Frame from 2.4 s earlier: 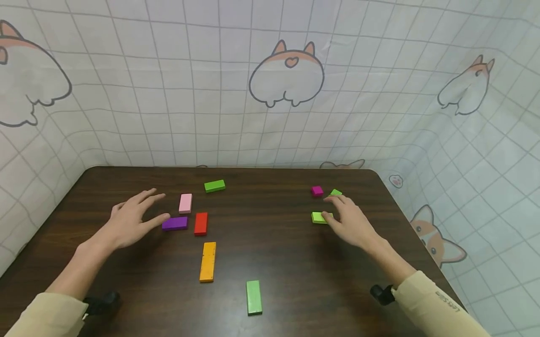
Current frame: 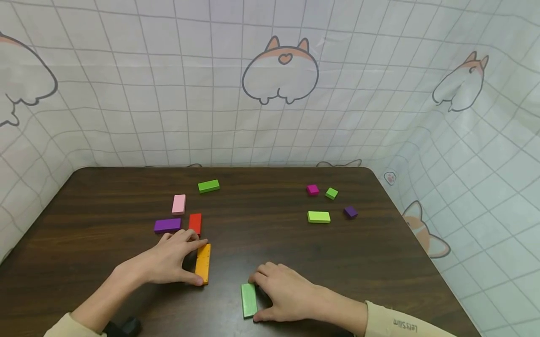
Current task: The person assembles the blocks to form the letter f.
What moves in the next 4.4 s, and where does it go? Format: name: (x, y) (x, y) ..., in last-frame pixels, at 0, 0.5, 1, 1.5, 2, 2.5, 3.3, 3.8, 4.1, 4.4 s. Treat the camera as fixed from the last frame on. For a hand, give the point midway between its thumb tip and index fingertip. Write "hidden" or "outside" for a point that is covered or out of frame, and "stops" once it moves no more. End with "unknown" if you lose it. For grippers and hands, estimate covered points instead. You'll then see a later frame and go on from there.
light green rectangular block: (249, 301) (249, 286) (247, 265) (247, 266) (247, 265) (247, 266) (244, 270) stops
long orange block: (202, 264) (202, 264) (202, 264) (202, 264) (202, 264) (202, 262) (219, 242) (234, 234) (240, 235) (243, 236)
left hand: (210, 258) (208, 260) (207, 259) (207, 260) (207, 260) (206, 259) (223, 240) (236, 232) (242, 232) (245, 234)
right hand: (251, 296) (252, 281) (250, 262) (249, 262) (249, 263) (254, 275) (252, 280) stops

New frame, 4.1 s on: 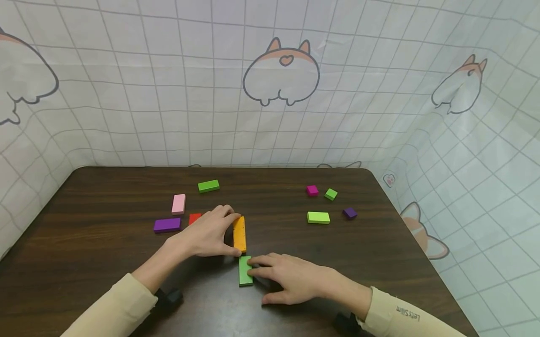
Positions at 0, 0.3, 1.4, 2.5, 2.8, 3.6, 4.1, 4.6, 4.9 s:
left hand: (242, 232) (245, 234) (246, 235) (245, 234) (245, 235) (224, 221) (204, 218) (200, 221) (204, 217)

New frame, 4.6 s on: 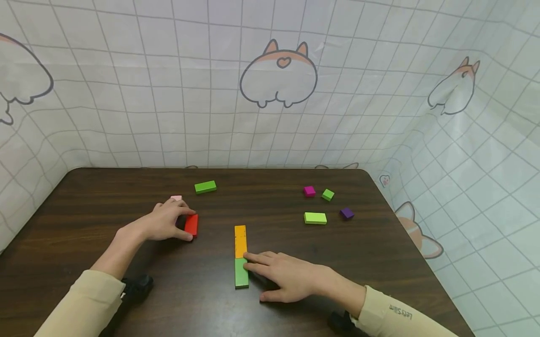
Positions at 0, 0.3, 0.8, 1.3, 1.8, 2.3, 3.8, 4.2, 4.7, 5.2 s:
red rectangular block: (192, 225) (195, 221) (211, 215) (228, 211) (237, 215) stops
lime yellow rectangular block: (316, 218) (316, 218) (316, 218) (316, 218) (316, 218) (316, 218) (316, 218) (316, 218) (314, 220) (306, 214)
left hand: (198, 223) (202, 220) (216, 214) (232, 211) (241, 214) (242, 216) (240, 240) stops

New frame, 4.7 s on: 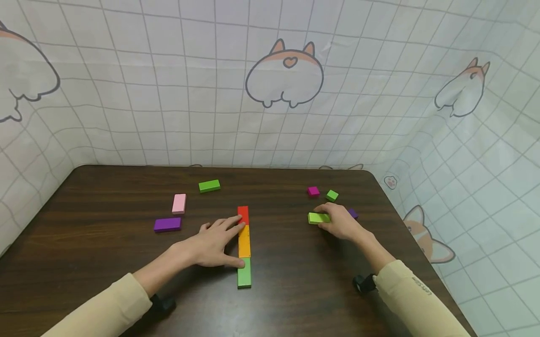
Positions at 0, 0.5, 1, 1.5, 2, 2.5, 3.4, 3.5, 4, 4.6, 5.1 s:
lime yellow rectangular block: (319, 218) (310, 212) (293, 208) (276, 208) (265, 209) (261, 209) stops
right hand: (314, 216) (306, 211) (288, 207) (272, 206) (262, 208) (257, 208) (255, 211) (255, 211) (255, 211) (255, 210) (249, 221)

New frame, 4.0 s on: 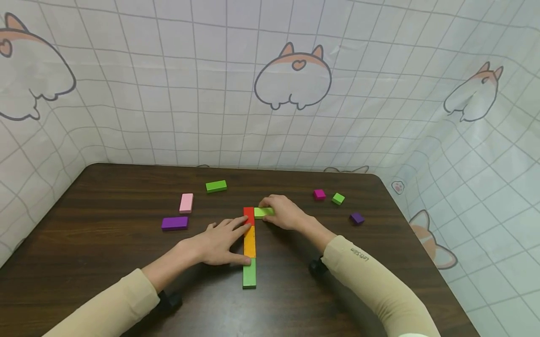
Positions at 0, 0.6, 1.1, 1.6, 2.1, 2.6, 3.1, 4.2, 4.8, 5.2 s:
purple rectangular block: (175, 223) (175, 223) (175, 223) (175, 223) (175, 223) (175, 223) (175, 223) (198, 215) (218, 210) (226, 211)
left hand: (252, 239) (252, 236) (245, 232) (221, 224) (195, 217) (180, 221) (179, 223) (201, 215) (220, 211) (227, 211)
right hand: (261, 212) (261, 210) (255, 222) (250, 233) stops

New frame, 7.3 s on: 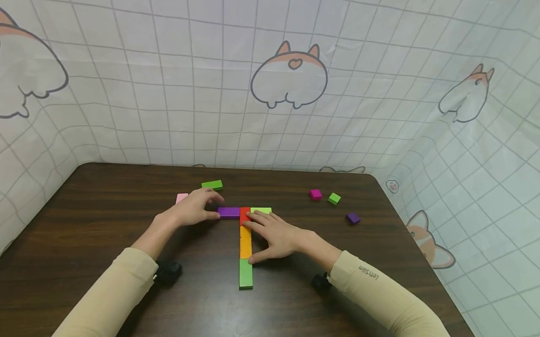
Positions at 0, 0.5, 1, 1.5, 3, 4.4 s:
light pink rectangular block: (181, 198) (181, 198) (181, 198) (183, 203) (221, 197) (245, 197)
left hand: (223, 207) (202, 199) (190, 201) (189, 202) (224, 196) (247, 197)

